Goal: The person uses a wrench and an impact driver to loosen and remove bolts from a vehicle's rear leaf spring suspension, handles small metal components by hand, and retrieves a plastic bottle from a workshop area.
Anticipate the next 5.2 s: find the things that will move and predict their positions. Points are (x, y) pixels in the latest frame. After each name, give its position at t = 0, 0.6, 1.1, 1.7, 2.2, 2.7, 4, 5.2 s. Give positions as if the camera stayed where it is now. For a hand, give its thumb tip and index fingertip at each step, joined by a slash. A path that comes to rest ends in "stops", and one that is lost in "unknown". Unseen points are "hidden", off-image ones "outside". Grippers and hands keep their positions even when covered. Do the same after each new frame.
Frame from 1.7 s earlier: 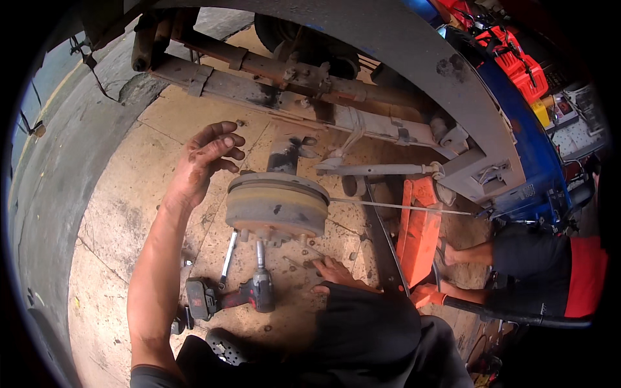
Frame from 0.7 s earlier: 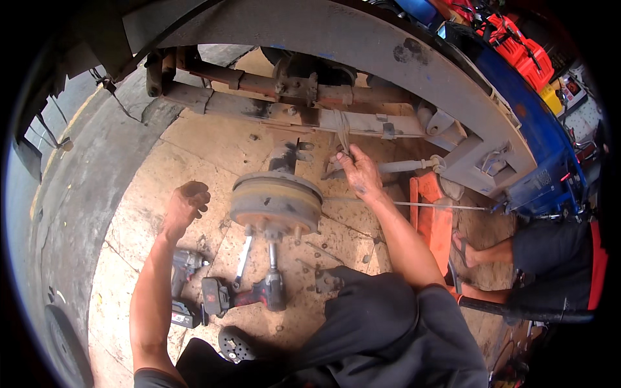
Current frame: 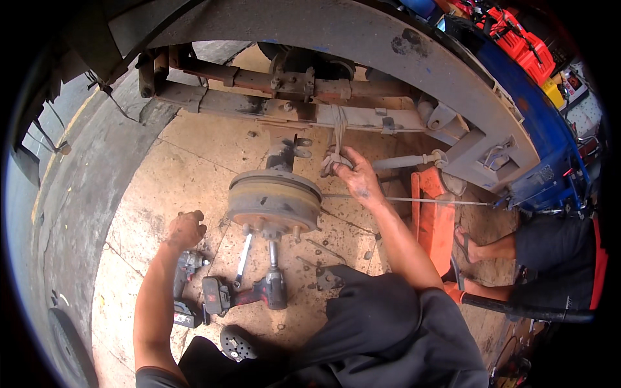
knotted grey cloth strap: (338, 142) (342, 139) (340, 135) (338, 130) (401, 135) (389, 138) hidden hidden
left hand: (202, 228)/(199, 219) (170, 256)/(168, 245) (230, 384)/(226, 382) (206, 351)/(203, 350) (174, 311)/(173, 306) (176, 263)/(175, 258) (199, 309)/(199, 305) outside
right hand: (333, 165)/(328, 153) (340, 152)/(340, 147) (368, 145)/(361, 130) (340, 141)/(336, 138) (407, 135)/(394, 132) (385, 144)/(375, 142) (186, 50)/(179, 61) unknown

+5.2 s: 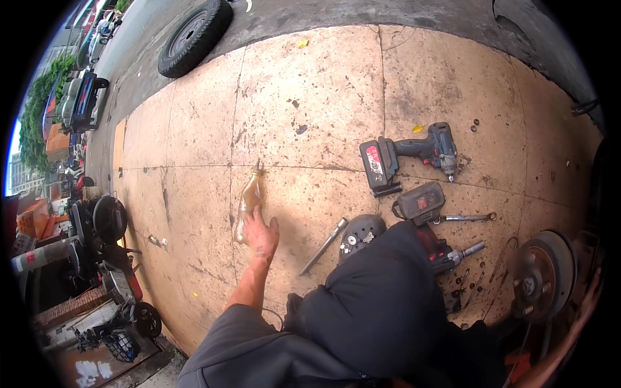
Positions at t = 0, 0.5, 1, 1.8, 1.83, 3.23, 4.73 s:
plastic bottle of yellow oil: (249, 202) (283, 122) hidden hidden hidden hidden hidden
left hand: (273, 220)/(258, 207) (278, 159)/(262, 131) unknown

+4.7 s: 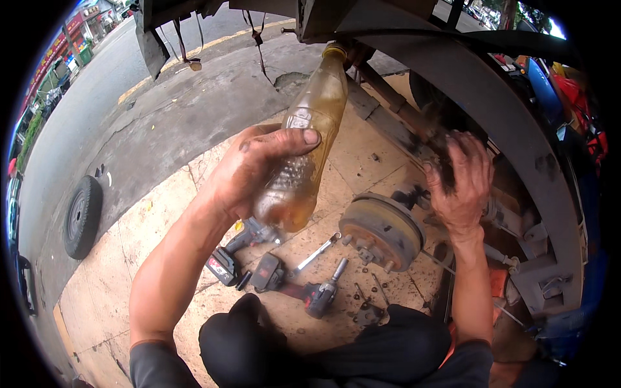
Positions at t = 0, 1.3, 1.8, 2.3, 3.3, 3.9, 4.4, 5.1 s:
plastic bottle of yellow oil: (306, 141) outside hidden hidden hidden hidden hidden hidden
left hand: (312, 138)/(309, 146) outside unknown
right hand: (428, 162)/(451, 134) (454, 231)/(479, 196) (85, 359)/(105, 356) (46, 294)/(49, 297) unknown

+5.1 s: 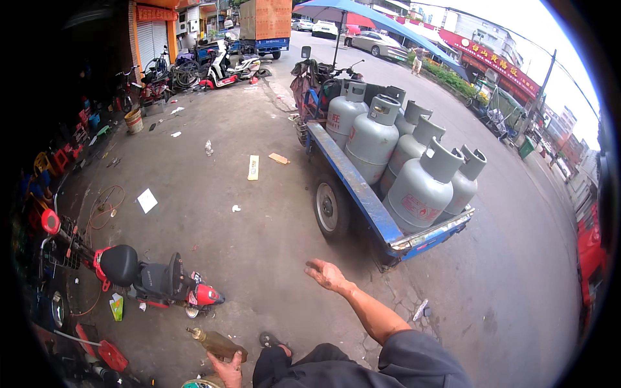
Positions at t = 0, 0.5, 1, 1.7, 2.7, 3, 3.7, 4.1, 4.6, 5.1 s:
plastic bottle of yellow oil: (219, 345) (206, 227) (165, 192) (109, 168) (38, 222) hidden hidden hidden hidden hidden
left hand: (238, 354)/(208, 344) (218, 228)/(197, 228) (176, 190)/(162, 195) (115, 160)/(108, 169) (40, 215)/(38, 225) unknown
right hand: (308, 270)/(310, 263) (343, 296)/(345, 301) (237, 117)/(239, 120) (166, 139)/(170, 139) (89, 186)/(89, 185) (45, 197)/(46, 199) (58, 222)/(58, 222) (59, 225)/(58, 225) (37, 223)/(37, 224) (47, 214)/(48, 214)

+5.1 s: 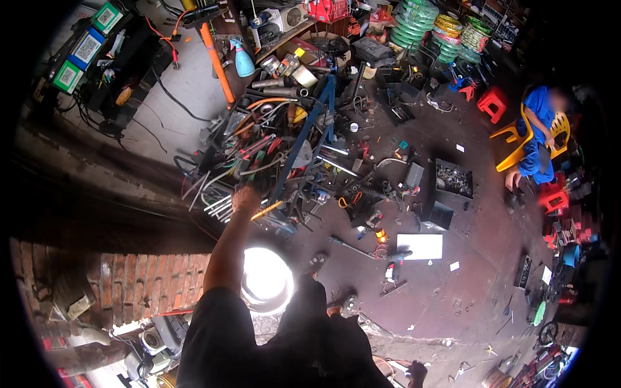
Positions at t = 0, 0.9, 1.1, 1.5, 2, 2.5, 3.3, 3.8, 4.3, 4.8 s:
left hand: (260, 189)/(255, 188) (247, 220)/(253, 209) (306, 271)/(309, 265) (372, 313)/(374, 306) (468, 332)/(464, 326) outside/(444, 384) outside outside outside outside
right hand: (410, 361)/(408, 362) (308, 386)/(306, 384) outside outside/(290, 386) outside outside outside outside outside outside

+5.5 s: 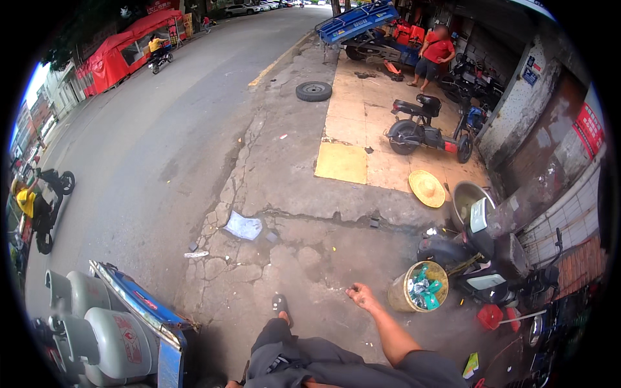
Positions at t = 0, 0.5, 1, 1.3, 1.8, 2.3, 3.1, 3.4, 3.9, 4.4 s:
large black scissors: (224, 330) (231, 211) (269, 163) (289, 141) (312, 117) (341, 67) (371, 60) (373, 57) (375, 52) (367, 57)
left hand: (240, 382)/(239, 381) (239, 224)/(234, 224) (273, 157)/(270, 158) (280, 101)/(279, 102) (316, 117)/(312, 120) (343, 68)/(341, 69) (372, 60)/(369, 60) (373, 53)/(371, 55) (378, 51)/(375, 54) (366, 57)/(366, 56)
right hand: (348, 292)/(352, 292) (365, 311)/(368, 310) (346, 70)/(346, 70) (346, 39)/(347, 38) (370, 77)/(370, 79) (376, 75)/(377, 77) (392, 58)/(391, 60) (386, 54)/(385, 56) (379, 60)/(379, 61) (374, 58)/(373, 59)

